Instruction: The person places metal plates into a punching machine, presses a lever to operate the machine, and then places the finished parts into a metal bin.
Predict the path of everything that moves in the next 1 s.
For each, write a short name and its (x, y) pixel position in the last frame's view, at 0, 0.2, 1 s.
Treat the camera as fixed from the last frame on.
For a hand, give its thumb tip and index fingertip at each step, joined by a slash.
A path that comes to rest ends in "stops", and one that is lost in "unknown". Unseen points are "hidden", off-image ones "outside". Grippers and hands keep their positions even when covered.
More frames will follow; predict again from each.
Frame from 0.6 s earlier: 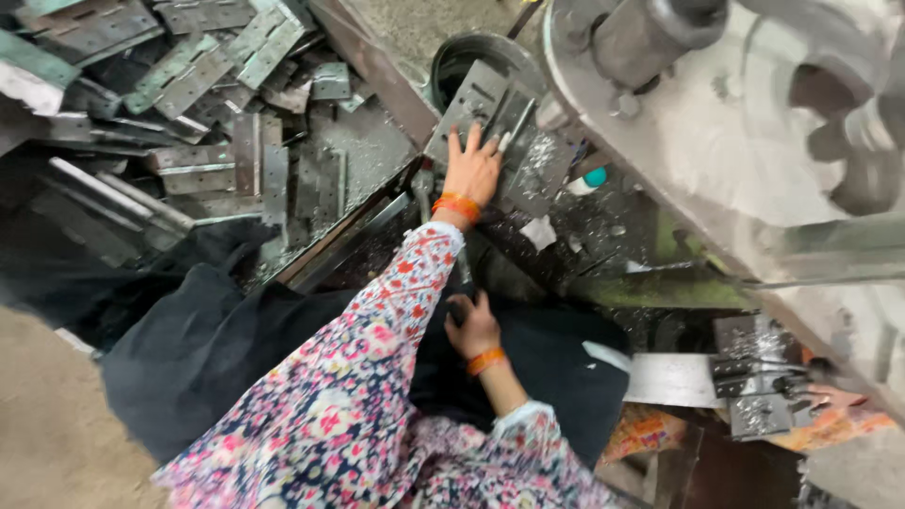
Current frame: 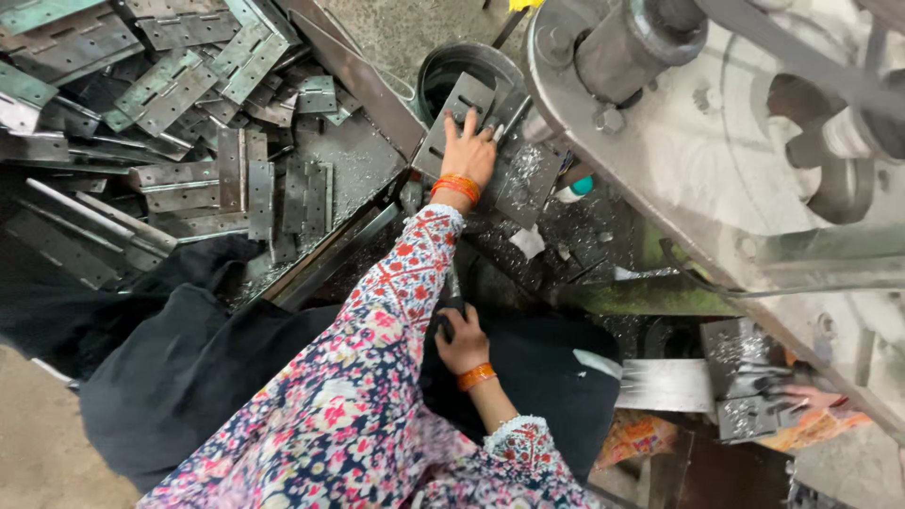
steel hinge plate: (505, 124) (507, 125) (475, 179)
machine lever with black knob: (451, 311) (451, 312) (461, 283)
left hand: (490, 148)/(491, 140) (490, 148)/(491, 140) (449, 216)/(452, 200)
right hand: (436, 332)/(440, 311) (441, 329)/(445, 308) (449, 292)/(457, 273)

